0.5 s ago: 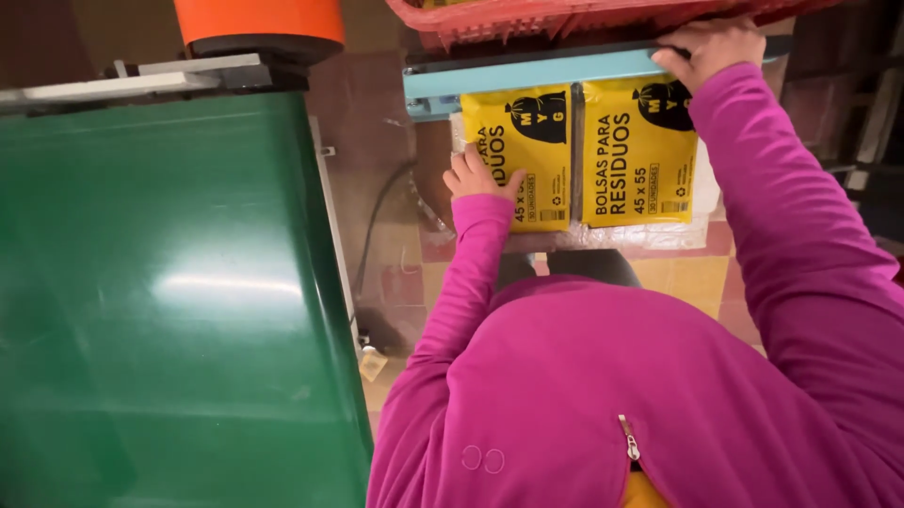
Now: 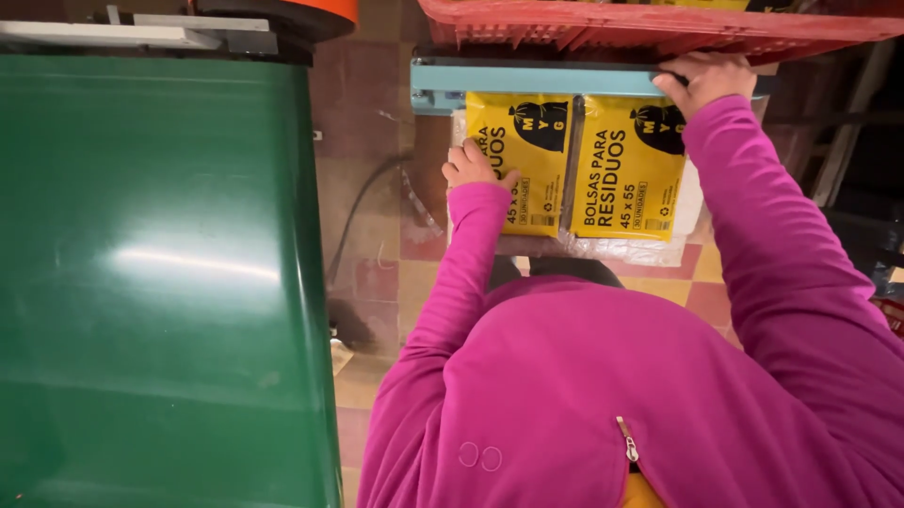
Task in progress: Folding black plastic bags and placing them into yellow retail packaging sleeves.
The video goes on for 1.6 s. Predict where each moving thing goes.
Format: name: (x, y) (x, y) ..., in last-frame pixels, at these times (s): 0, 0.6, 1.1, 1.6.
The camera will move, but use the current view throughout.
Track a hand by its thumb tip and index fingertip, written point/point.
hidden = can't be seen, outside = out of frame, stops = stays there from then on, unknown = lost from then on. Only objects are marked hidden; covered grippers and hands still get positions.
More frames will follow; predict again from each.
yellow trash bag pack: (517, 162) (518, 161) (521, 166) (496, 221)
yellow trash bag pack: (630, 167) (630, 167) (622, 160) (602, 186)
light blue heat sealer arm: (586, 79) (607, 80) (625, 70) (625, 70)
left hand: (517, 176)/(468, 145) (511, 160)/(469, 141) (510, 172)/(490, 163) (471, 225)/(471, 209)
right hand: (655, 79)/(670, 69) (679, 72)/(677, 63) (657, 155)/(713, 139) (641, 180)/(646, 162)

